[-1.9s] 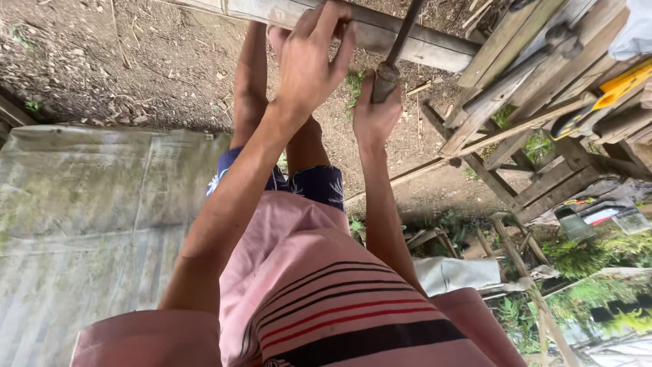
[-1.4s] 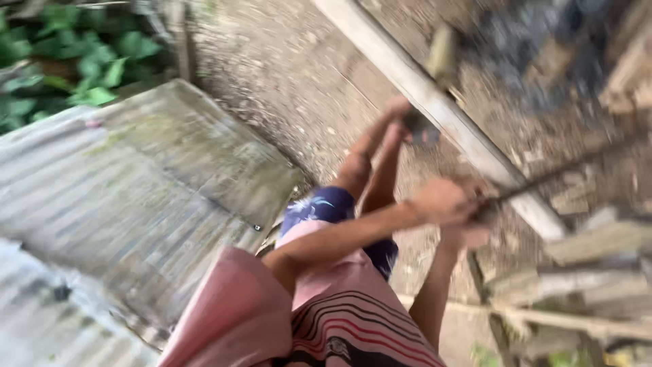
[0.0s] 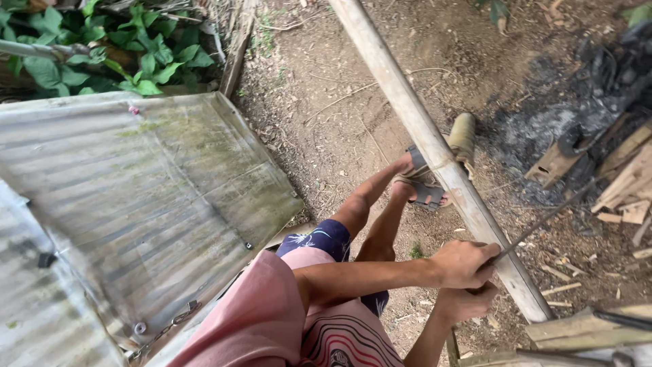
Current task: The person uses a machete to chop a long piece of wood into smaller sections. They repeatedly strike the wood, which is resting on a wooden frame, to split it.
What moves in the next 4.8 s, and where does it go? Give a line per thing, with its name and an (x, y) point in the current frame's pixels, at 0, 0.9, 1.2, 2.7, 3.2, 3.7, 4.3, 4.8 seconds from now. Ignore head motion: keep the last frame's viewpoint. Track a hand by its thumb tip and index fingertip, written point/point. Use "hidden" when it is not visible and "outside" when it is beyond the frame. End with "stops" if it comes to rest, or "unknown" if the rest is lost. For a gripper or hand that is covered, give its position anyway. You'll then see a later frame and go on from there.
machete with wooden handle: (534, 228) (481, 192) (453, 194) (486, 204) (500, 245) (503, 253) (499, 234) (509, 242)
left hand: (488, 271)/(489, 262) (492, 248)/(486, 243) (491, 252)/(475, 251) (477, 226)/(475, 229) (473, 247)/(469, 242) (469, 266)/(472, 251) (493, 259)/(489, 258) (510, 268)/(503, 265)
right hand: (470, 261)/(477, 280) (474, 258)/(492, 275) (464, 252)/(486, 269) (444, 256)/(457, 262) (443, 257)/(448, 261) (445, 257)/(454, 265) (431, 252)/(448, 262) (442, 258)/(458, 268)

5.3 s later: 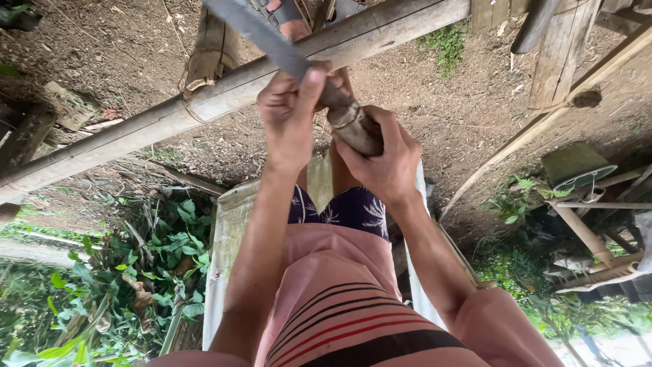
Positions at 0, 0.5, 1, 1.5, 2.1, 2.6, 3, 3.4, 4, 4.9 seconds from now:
machete with wooden handle: (280, 49) (211, 79) (247, 90) (216, 124) (234, 104) (232, 113) (208, 138) (221, 148) (188, 224) (248, 76)
left hand: (313, 80)/(322, 70) (257, 114)/(272, 108) (265, 120)/(283, 118) (263, 159)/(277, 144) (260, 128)/(265, 106) (252, 127)/(244, 109) (245, 144)/(235, 131) (237, 159)/(234, 138) (240, 217)/(229, 206) (310, 114)/(300, 116)
right hand: (337, 139)/(364, 108) (332, 178)/(357, 144) (346, 183)/(378, 160) (346, 197)/(373, 172) (345, 182)/(386, 154) (350, 172)/(385, 134) (356, 156)/(393, 130) (337, 194)/(379, 186) (367, 184)/(400, 152) (342, 145)/(352, 106)

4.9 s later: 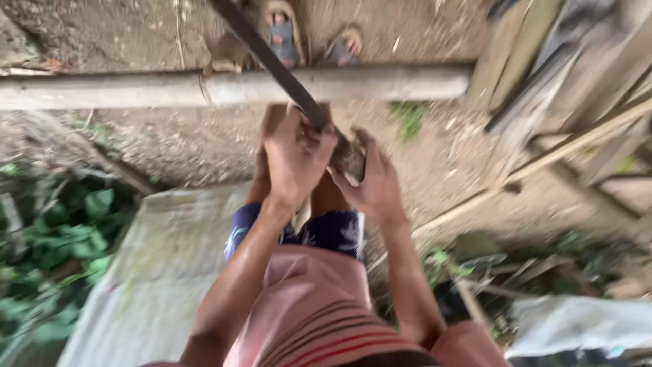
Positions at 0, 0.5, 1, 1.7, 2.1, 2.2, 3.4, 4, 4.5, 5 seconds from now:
machete with wooden handle: (282, 75) (396, 58) (398, 57) (364, 68) (353, 86) (349, 110) (382, 230) (426, 210) (441, 202) (433, 213)
left hand: (328, 126)/(319, 125) (312, 27)/(303, 24) (308, 18)/(302, 23) outside/(291, 1) outside outside/(301, 7) (363, 101)/(374, 75) (346, 88)/(358, 55) (352, 82)/(366, 47) (346, 84)/(357, 48)
right hand: (340, 165)/(361, 133) (353, 129)/(355, 133) (352, 121)/(354, 128) (325, 127)/(332, 131) (306, 154)/(331, 142) (300, 171)/(328, 160) (356, 213)/(347, 209) (383, 195)/(375, 196) (402, 189)/(393, 189) (396, 197)/(388, 198)

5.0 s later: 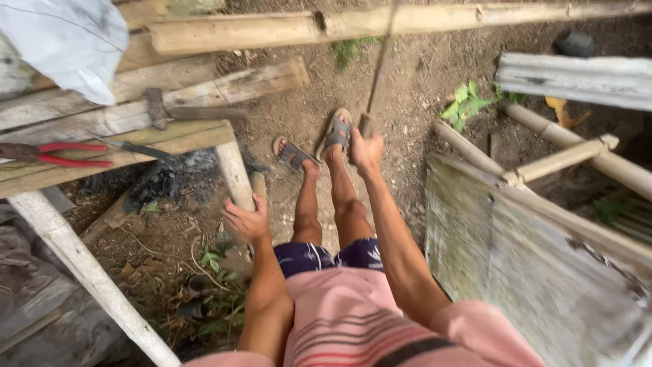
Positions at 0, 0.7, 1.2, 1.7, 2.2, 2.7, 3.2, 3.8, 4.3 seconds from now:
machete with wooden handle: (379, 68) (434, 93) (435, 122) (438, 106) (443, 84) (414, 78) (529, 23) outside outside
long split bamboo piece: (407, 20) (407, 20) (407, 20) (407, 20) (407, 20) (407, 20) (407, 20) (407, 20) outside
left hand: (249, 191)/(223, 194) (249, 189)/(224, 192) (249, 189)/(223, 192) (248, 187)/(224, 190) (250, 189)/(224, 191) (234, 181)/(198, 184) (177, 68)/(138, 67) outside/(131, 2) outside
right hand: (351, 124)/(354, 130) (390, 181)/(385, 181) (433, 230)/(423, 242) (382, 192)/(385, 193) (404, 163)/(400, 159) (408, 135)/(405, 140) (492, 142)/(480, 124) outside outside

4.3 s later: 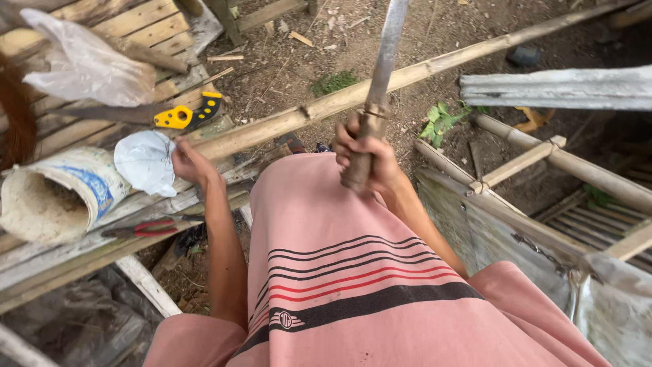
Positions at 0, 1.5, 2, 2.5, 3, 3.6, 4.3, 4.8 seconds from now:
machete with wooden handle: (383, 66) (474, 99) (514, 78) (471, 92) (453, 103) (468, 97) (447, 97) (449, 91)
long split bamboo piece: (362, 94) (470, 101) (456, 92) (449, 94) (436, 107) stops
left hand: (179, 139)/(186, 138) (224, 268)/(211, 202) (200, 237)/(203, 180) (189, 221)/(207, 168) (189, 214)/(205, 167) (193, 220)/(212, 177) (194, 219)/(212, 179) (195, 207)/(211, 169)
right hand: (355, 142)/(359, 135) (481, 156)/(495, 147) (482, 149)/(497, 138) (470, 158)/(480, 145) (463, 155)/(473, 146) (474, 147)/(482, 142) (463, 156)/(468, 148) (468, 150)/(474, 135)

